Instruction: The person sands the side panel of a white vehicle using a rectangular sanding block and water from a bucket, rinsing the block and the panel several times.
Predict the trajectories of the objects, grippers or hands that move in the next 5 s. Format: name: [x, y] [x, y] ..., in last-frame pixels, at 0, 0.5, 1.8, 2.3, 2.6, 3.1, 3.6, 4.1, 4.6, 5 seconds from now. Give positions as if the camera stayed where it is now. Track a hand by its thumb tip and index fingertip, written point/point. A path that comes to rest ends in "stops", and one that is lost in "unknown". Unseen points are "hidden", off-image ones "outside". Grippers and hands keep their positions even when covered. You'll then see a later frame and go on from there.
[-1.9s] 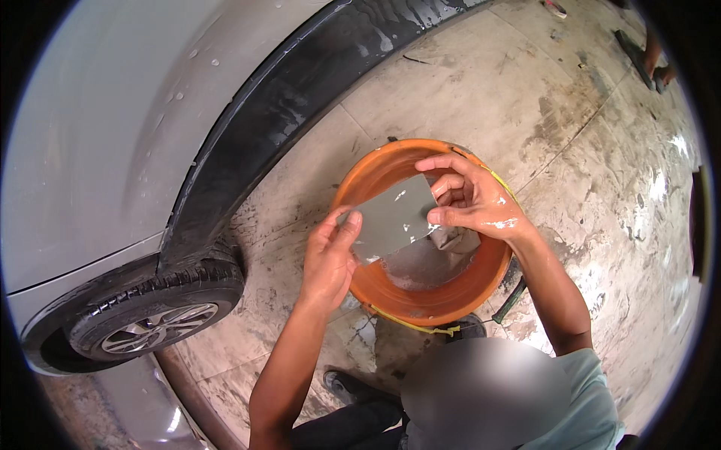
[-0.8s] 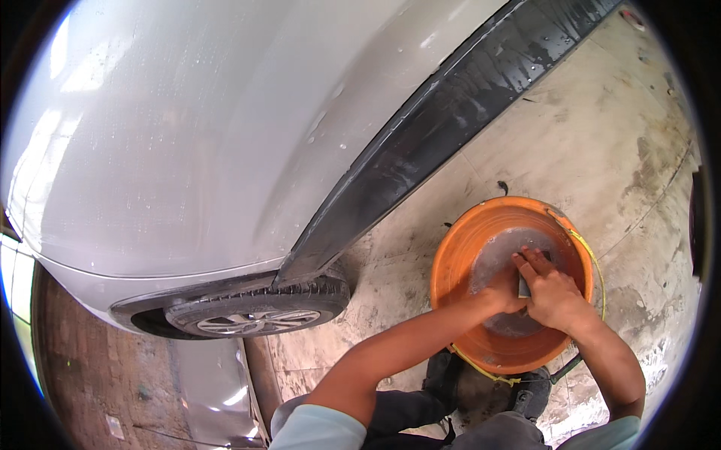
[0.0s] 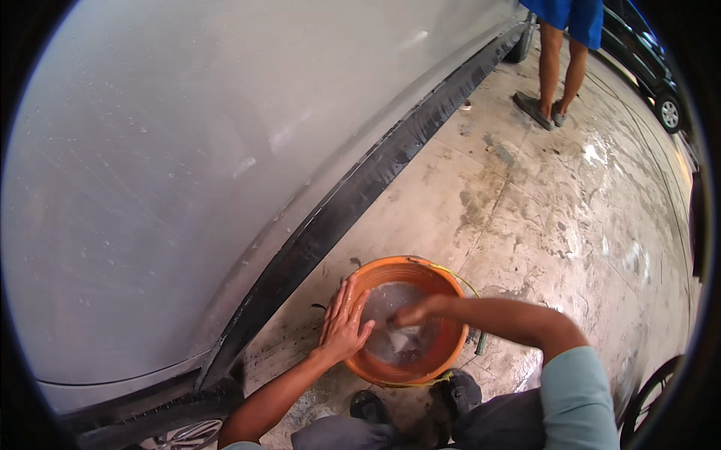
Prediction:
gray rectangular sandpaper pad: [394, 323] [373, 110] [276, 129] [346, 89] [381, 73] [342, 88] [293, 112] [379, 60] [388, 62] [395, 63]
left hand: [372, 323]/[366, 290] [355, 316]/[351, 285] [295, 328]/[293, 307] [319, 319]/[313, 301] [309, 334]/[302, 317] [303, 332]/[296, 315] [305, 328]/[302, 305] [306, 322]/[297, 304] [308, 324]/[305, 305] [318, 327]/[313, 298]
right hand: [392, 324]/[393, 327] [336, 123]/[396, 76] [235, 127]/[309, 72] [414, 23]/[438, 29] [324, 96]/[378, 74] [359, 69]/[399, 60] [257, 136]/[306, 87] [341, 68]/[391, 50] [397, 37]/[425, 35] [362, 65]/[411, 51]

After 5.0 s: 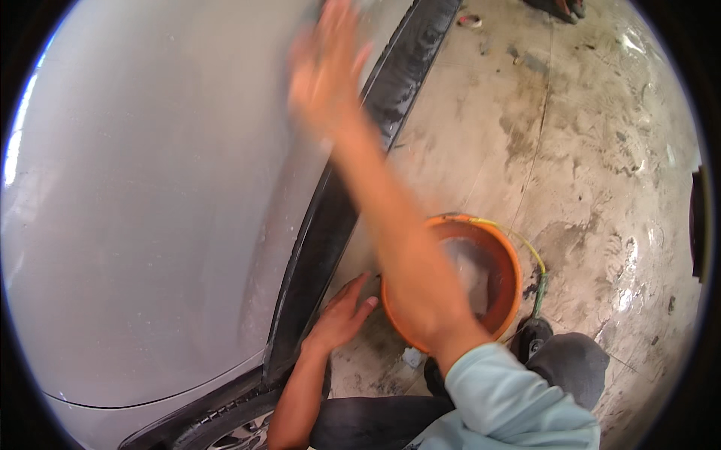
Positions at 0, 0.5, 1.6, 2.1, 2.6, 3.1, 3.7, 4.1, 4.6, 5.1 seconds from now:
gray rectangular sandpaper pad: [324, 28] [273, 103] [280, 63] [265, 105] [252, 152] [319, 13] [229, 235] [220, 267] [224, 257] [228, 246]
left hand: [374, 307]/[367, 278] [370, 305]/[367, 280] [359, 306]/[356, 284] [360, 316]/[355, 294] [351, 314]/[348, 291] [352, 320]/[347, 300] [362, 321]/[358, 302] [358, 320]/[356, 297] [350, 329]/[349, 307] [350, 322]/[350, 304]
right hand: [288, 53]/[337, 4] [242, 130]/[280, 64] [252, 102]/[289, 40] [324, 6]/outside [222, 198]/[251, 124] [295, 17]/outside [205, 247]/[229, 172] [216, 261]/[231, 199] unknown

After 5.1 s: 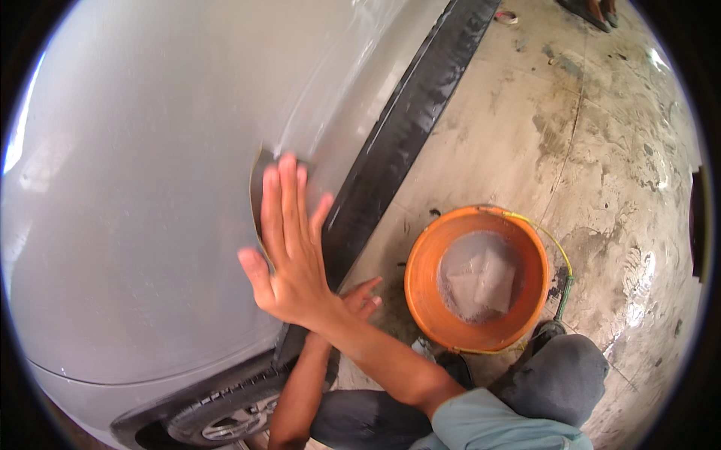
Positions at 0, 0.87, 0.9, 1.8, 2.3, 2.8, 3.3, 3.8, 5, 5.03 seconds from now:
gray rectangular sandpaper pad: [276, 202] [369, 44] [373, 39] [373, 22] [374, 14] [302, 112] [489, 171] [524, 125] [470, 154] [467, 156]
left hand: [376, 306]/[377, 287] [381, 305]/[383, 280] [381, 304]/[383, 279] [397, 287]/[399, 263] [394, 284]/[393, 260] [394, 292]/[395, 264] [405, 274]/[410, 225] [417, 74]/[424, 12] [322, 243]/[331, 161] [317, 251]/[326, 171]
right hand: [259, 179]/[302, 106] [320, 75]/[370, 29] [316, 78]/[366, 30] outside outside [285, 139]/[317, 71] [469, 206]/[483, 163] [537, 136]/[509, 117] [492, 153]/[454, 152] [489, 156]/[452, 156]

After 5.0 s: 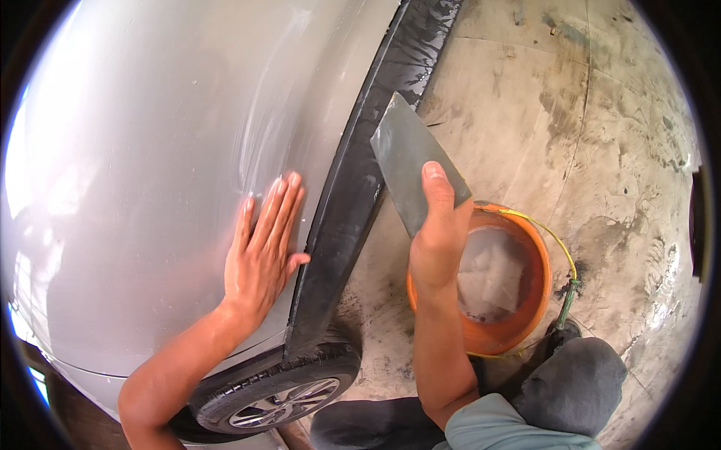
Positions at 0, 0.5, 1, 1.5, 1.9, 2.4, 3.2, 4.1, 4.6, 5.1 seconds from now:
gray rectangular sandpaper pad: [418, 166] [360, 214] [450, 239] hidden hidden hidden hidden [465, 302] [459, 310] [457, 305]
white cloth rag: [490, 278] [490, 278] [490, 278] hidden hidden hidden [375, 307] [434, 255] [459, 230] [480, 250]
left hand: [307, 263]/[300, 192] [329, 333]/[302, 282] [431, 252]/[429, 232] [479, 275]/[490, 239] [491, 271]/[490, 256] [504, 277]/[507, 272] [483, 316]/[487, 308] [461, 319]/[477, 289] [456, 335]/[473, 295] [452, 329]/[472, 286]
right hand: [440, 164]/[405, 167] [374, 202]/[366, 199] [456, 230]/[458, 213] [491, 277]/[498, 252] [491, 258]/[496, 250] [509, 294]/[511, 282] [429, 287]/[416, 266] unknown

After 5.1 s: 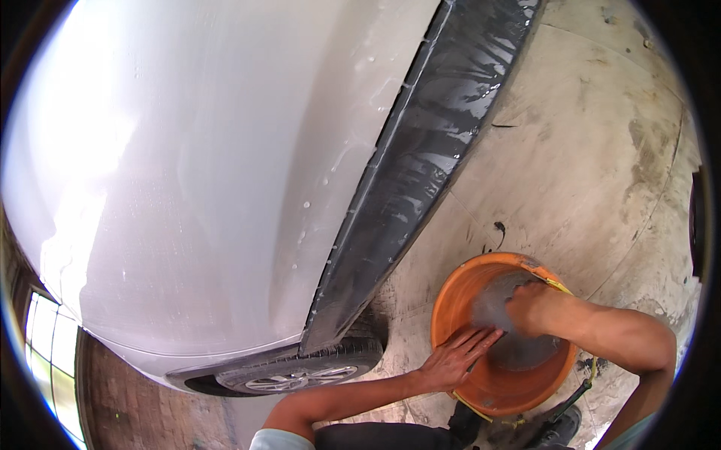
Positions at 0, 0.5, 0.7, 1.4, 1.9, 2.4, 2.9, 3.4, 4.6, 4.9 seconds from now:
gray rectangular sandpaper pad: [479, 342] [401, 347] [365, 346] [245, 329] [226, 322] [225, 239] [201, 200] [207, 249] [226, 218] [221, 318]
white cloth rag: [513, 309] hidden hidden hidden [432, 371] stops
left hand: [467, 363]/[498, 330] [528, 347]/[531, 328] [524, 335]/[533, 323] [275, 345]/[255, 323] [268, 331]/[236, 304] [287, 271]/[242, 233] [272, 242]/[220, 187] [275, 279]/[229, 231] [275, 255]/[233, 210] [257, 318]/[227, 292]
right hand: [527, 326]/[523, 318] [527, 321]/[525, 310] [519, 315]/[517, 300] [519, 310]/[517, 290] [498, 310]/[495, 288] [451, 306]/[443, 293] [418, 296]/[433, 282] [441, 281]/[473, 261] [461, 269]/[470, 265] [459, 269]/[471, 257]

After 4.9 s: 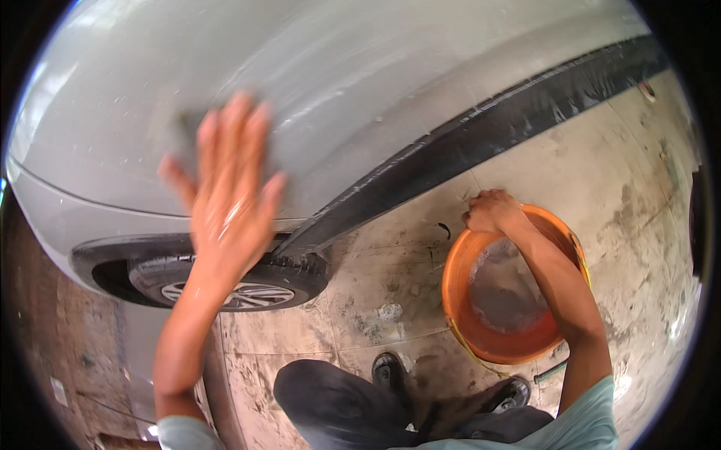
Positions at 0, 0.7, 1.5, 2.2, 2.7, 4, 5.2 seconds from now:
gray rectangular sandpaper pad: [220, 144] [198, 175] [241, 166] [429, 40] [306, 120] [295, 116] [240, 96]
left hand: [278, 165]/[261, 105] [254, 204]/[227, 149] [292, 199]/[282, 143] [435, 112]/[466, 37] [356, 163]/[352, 96] [335, 170]/[337, 104] [300, 144]/[280, 77]
right hand: [469, 215]/[475, 211] [496, 207]/[503, 205] [505, 209]/[504, 211] [508, 208]/[505, 205] [510, 212]/[510, 207] [508, 209]/[510, 206] [514, 203]/[515, 202]

